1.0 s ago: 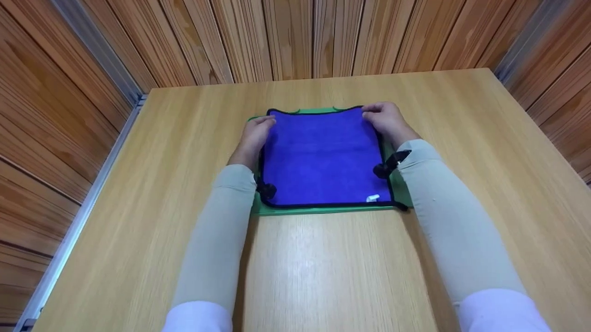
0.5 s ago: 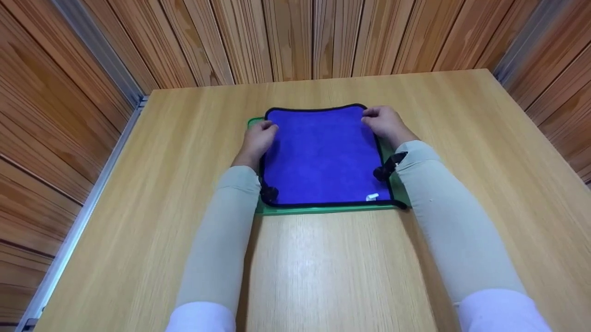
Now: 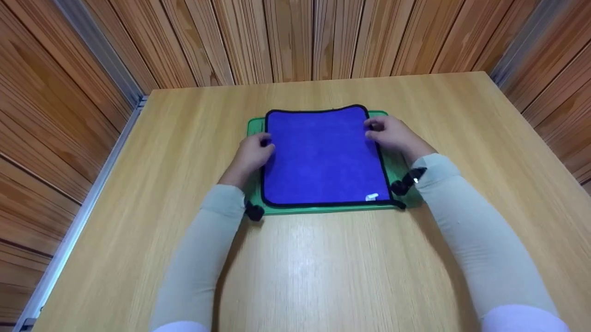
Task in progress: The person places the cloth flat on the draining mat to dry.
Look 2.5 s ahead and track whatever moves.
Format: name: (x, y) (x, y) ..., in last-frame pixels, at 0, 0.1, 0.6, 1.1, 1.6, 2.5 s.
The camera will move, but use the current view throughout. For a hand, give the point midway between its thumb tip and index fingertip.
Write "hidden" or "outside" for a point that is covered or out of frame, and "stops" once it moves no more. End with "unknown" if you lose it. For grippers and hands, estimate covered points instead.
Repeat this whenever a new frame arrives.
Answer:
left hand: (277, 140) (277, 148) (275, 173) (276, 181) (275, 184) (277, 149)
right hand: (369, 129) (372, 136) (379, 174) (385, 180) (385, 187) (376, 140)

